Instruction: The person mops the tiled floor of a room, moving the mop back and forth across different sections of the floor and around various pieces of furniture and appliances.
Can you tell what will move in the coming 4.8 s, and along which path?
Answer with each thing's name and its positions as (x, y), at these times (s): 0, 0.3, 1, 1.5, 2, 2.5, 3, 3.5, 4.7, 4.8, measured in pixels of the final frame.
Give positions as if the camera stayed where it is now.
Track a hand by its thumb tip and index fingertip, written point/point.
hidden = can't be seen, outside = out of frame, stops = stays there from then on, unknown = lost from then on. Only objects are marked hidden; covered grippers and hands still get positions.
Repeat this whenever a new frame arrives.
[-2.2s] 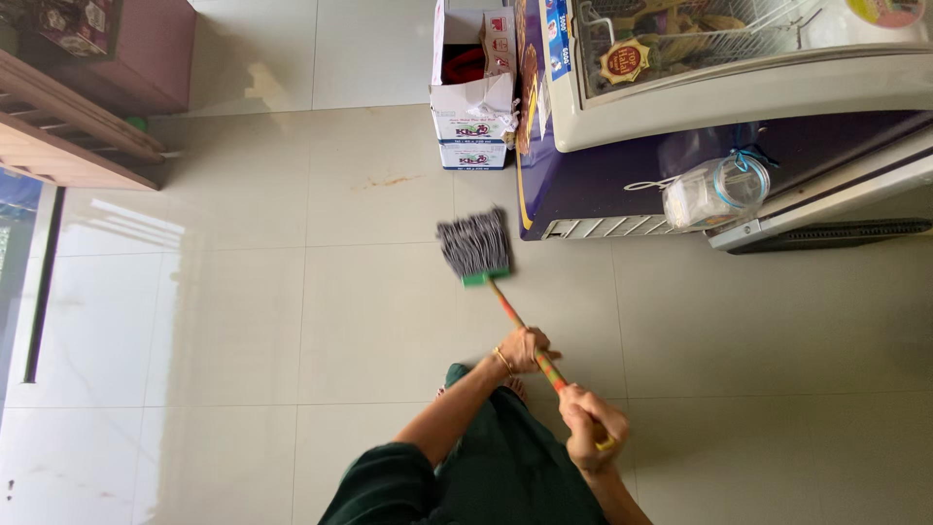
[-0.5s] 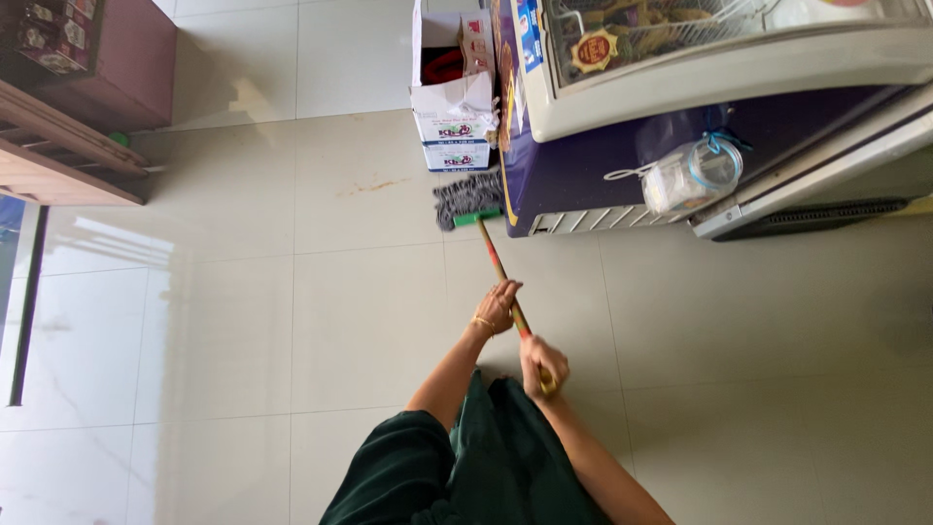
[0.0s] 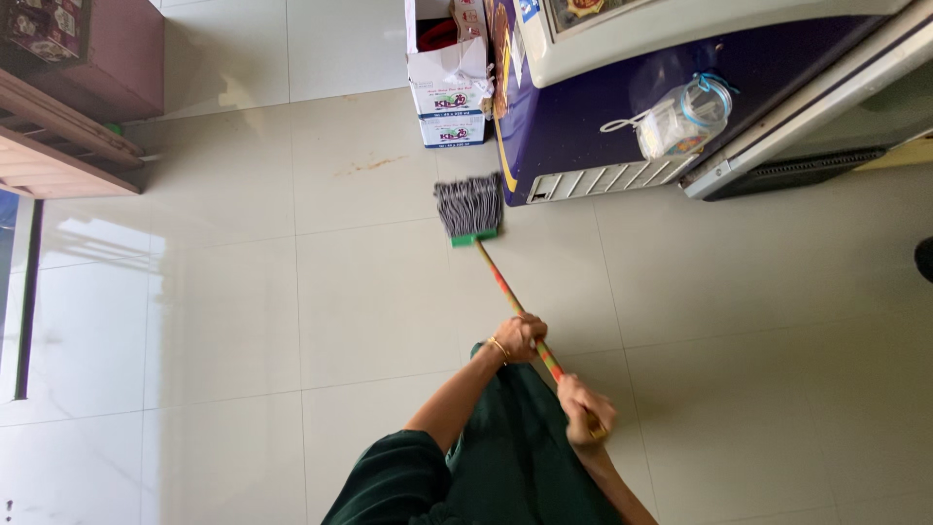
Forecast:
string mop with green clamp and colorful handle: (497, 274) (502, 336) (505, 278) (645, 275) (697, 296) (556, 290) (458, 300) (615, 272) (529, 249) (498, 243)
left hand: (542, 348)/(538, 338) (539, 411)/(540, 407) (545, 327)/(531, 319) (671, 339)/(651, 337) (704, 367)/(682, 363) (591, 328)/(576, 333) (518, 323)/(506, 330) (648, 331)/(639, 333) (566, 310)/(553, 311) (536, 303)/(524, 307)
right hand: (572, 395)/(572, 406) (563, 477)/(570, 488) (560, 382)/(562, 393) (736, 406)/(737, 422) (735, 422)/(734, 437) (634, 389)/(649, 399) (577, 367)/(587, 380) (737, 392)/(741, 406) (595, 340)/(602, 356) (562, 327)/(567, 346)

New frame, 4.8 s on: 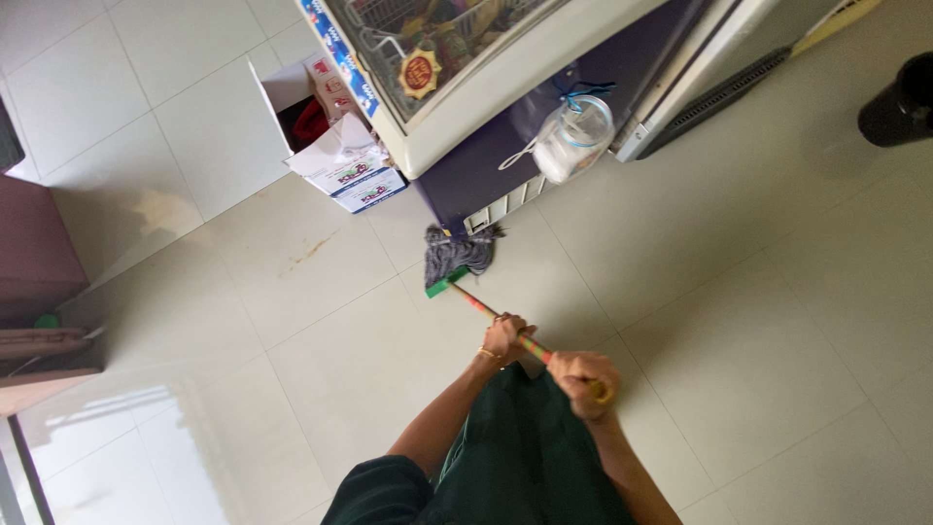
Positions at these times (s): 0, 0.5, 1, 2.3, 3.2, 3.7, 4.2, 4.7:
string mop with green clamp and colorful handle: (472, 299) (426, 275) (445, 252) (628, 261) (465, 349) (548, 324) (705, 322) (617, 352)
left hand: (532, 331)/(522, 338) (497, 315)/(482, 320) (499, 292)/(486, 298) (644, 331)/(625, 328) (529, 355)/(517, 358) (614, 341)/(602, 353) (738, 380)/(715, 380) (674, 383)/(660, 384)
right hand: (564, 375)/(577, 390) (514, 373)/(527, 386) (501, 355)/(516, 363) (651, 380)/(648, 392) (583, 383)/(602, 392) (713, 400)/(726, 418) (821, 466)/(826, 484) (753, 469)/(774, 487)

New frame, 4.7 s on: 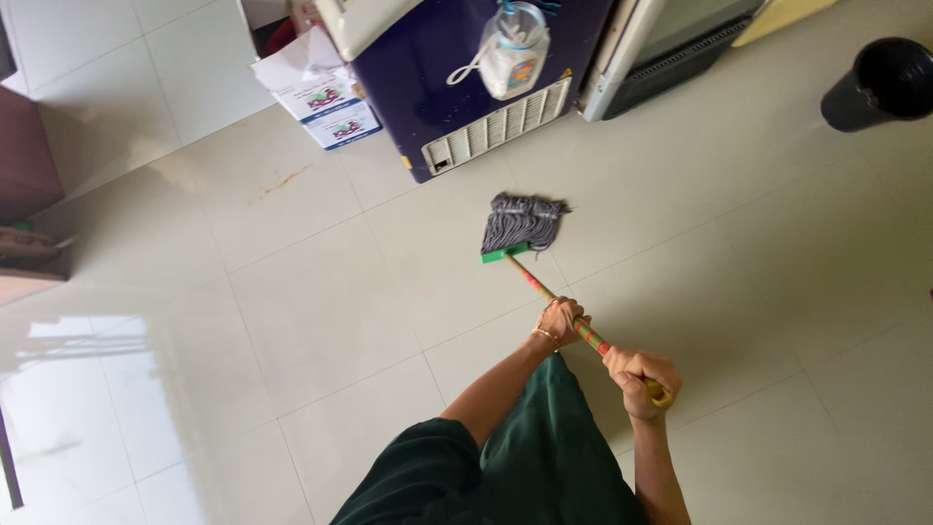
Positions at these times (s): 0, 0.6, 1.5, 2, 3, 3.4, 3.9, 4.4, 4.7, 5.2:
string mop with green clamp and colorful handle: (528, 276) (383, 362) (531, 248) (653, 229) (460, 419) (435, 454) (581, 367) (745, 306) (715, 317) (588, 406)
left hand: (590, 320)/(578, 323) (460, 351)/(449, 360) (590, 279)/(577, 286) (681, 292)/(664, 291) (523, 394)/(513, 401) (498, 416)/(494, 429) (639, 362)/(630, 373) (781, 351)/(758, 353) (763, 363)/(744, 363) (658, 405)/(643, 407)
right hand: (620, 367)/(637, 384) (482, 375)/(501, 378) (667, 317)/(677, 331) (724, 335)/(724, 350) (571, 466)/(591, 466) (563, 472)/(582, 475) (768, 427)/(786, 448) (893, 439)/(903, 463) (877, 448)/(897, 469) (772, 506)/(795, 511)

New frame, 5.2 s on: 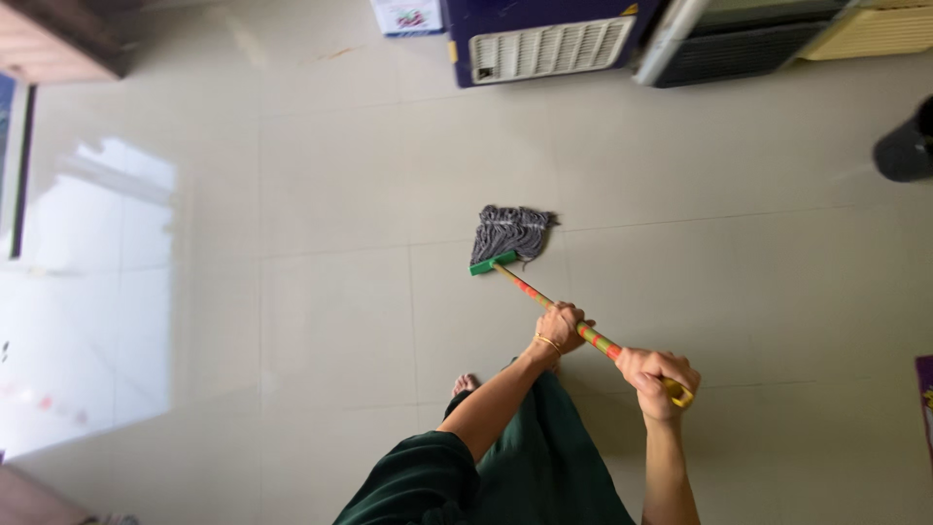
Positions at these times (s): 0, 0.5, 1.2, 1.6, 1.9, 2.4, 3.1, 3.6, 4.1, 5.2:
string mop with green clamp and colorful handle: (523, 286) (355, 340) (482, 330) (658, 302) (741, 319) (619, 352) (388, 399) (446, 405) (674, 386) (507, 407)
left hand: (593, 325)/(579, 326) (433, 340)/(421, 346) (544, 343)/(533, 350) (699, 354)/(679, 355) (763, 387)/(740, 376) (683, 399)/(665, 393) (457, 383)/(449, 391) (509, 393)/(501, 403) (728, 422)/(711, 422) (582, 415)/(569, 416)
right hand: (640, 373)/(659, 384) (451, 382)/(466, 391) (607, 407)/(616, 426) (813, 451)/(824, 472) (835, 478)/(839, 502) (782, 492)/(803, 512) (495, 460)/(512, 464) (570, 479)/(580, 492) outside (647, 520)/outside

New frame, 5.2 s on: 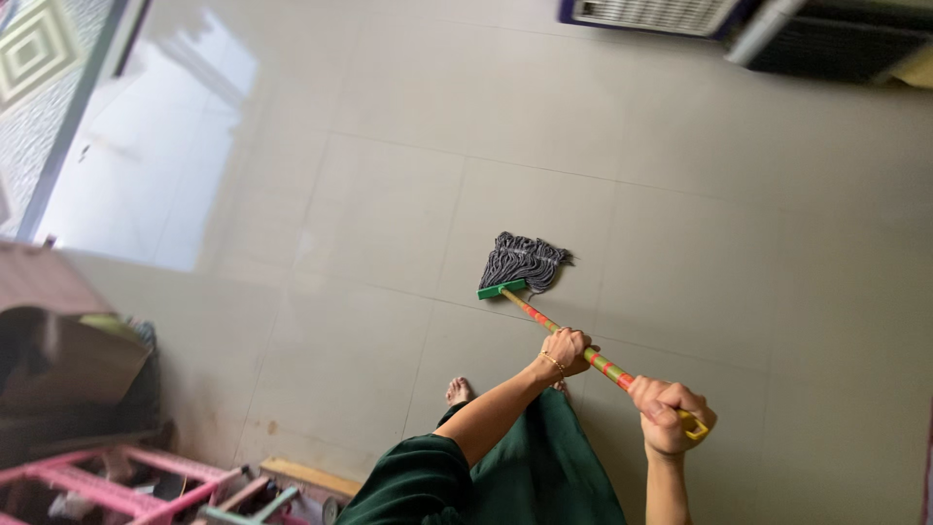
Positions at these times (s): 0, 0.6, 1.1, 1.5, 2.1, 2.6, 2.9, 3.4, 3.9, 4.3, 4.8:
string mop with green clamp and colorful handle: (531, 311) (360, 314) (351, 285) (451, 294) (430, 243) (541, 345) (501, 364) (416, 375) (537, 416) (454, 437) (458, 439)
left hand: (597, 349)/(584, 349) (433, 316)/(424, 311) outside outside outside/(664, 486) (602, 301)/(602, 310) (550, 324)/(542, 331) (522, 355)/(484, 347) (565, 339)/(569, 360) (498, 380)/(492, 391) (529, 380)/(519, 391)
right hand: (656, 406)/(668, 417) (453, 351)/(468, 356) (484, 280)/(494, 285) (593, 293)/(602, 296) (551, 229)/(563, 234) (701, 303)/(709, 304) (642, 367)/(653, 356) (522, 366)/(529, 369) (637, 365)/(649, 363) (562, 438)/(574, 428) (587, 431)/(600, 425)

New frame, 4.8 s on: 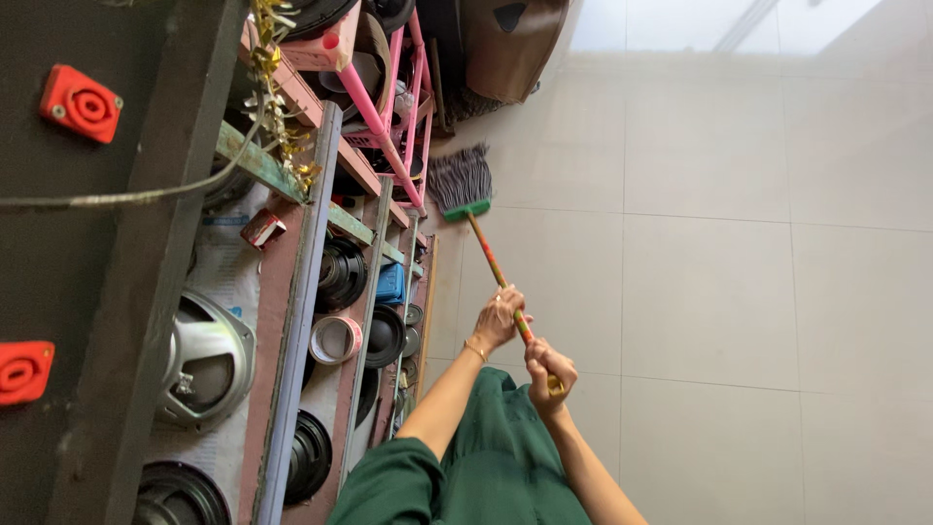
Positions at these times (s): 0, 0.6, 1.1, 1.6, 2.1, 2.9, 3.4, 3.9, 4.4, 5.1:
string mop with green clamp and colorful handle: (487, 249) (479, 244) (497, 365) (473, 302) (439, 434) (449, 354) (470, 421) (492, 352) (498, 375) (492, 317)
left hand: (529, 318)/(519, 308) (511, 343)/(499, 302) (548, 422)/(533, 415) (508, 384)/(506, 356) (501, 476)/(475, 472) (475, 387)/(472, 384) outside outside outside (527, 405)/(539, 376)
right hand: (533, 360)/(542, 373) (517, 333)/(518, 341) (542, 516)/outside (492, 412)/(495, 418) outside (458, 463)/(461, 473) outside (520, 461)/(518, 464) (541, 508)/(544, 521) (541, 428)/(537, 434)

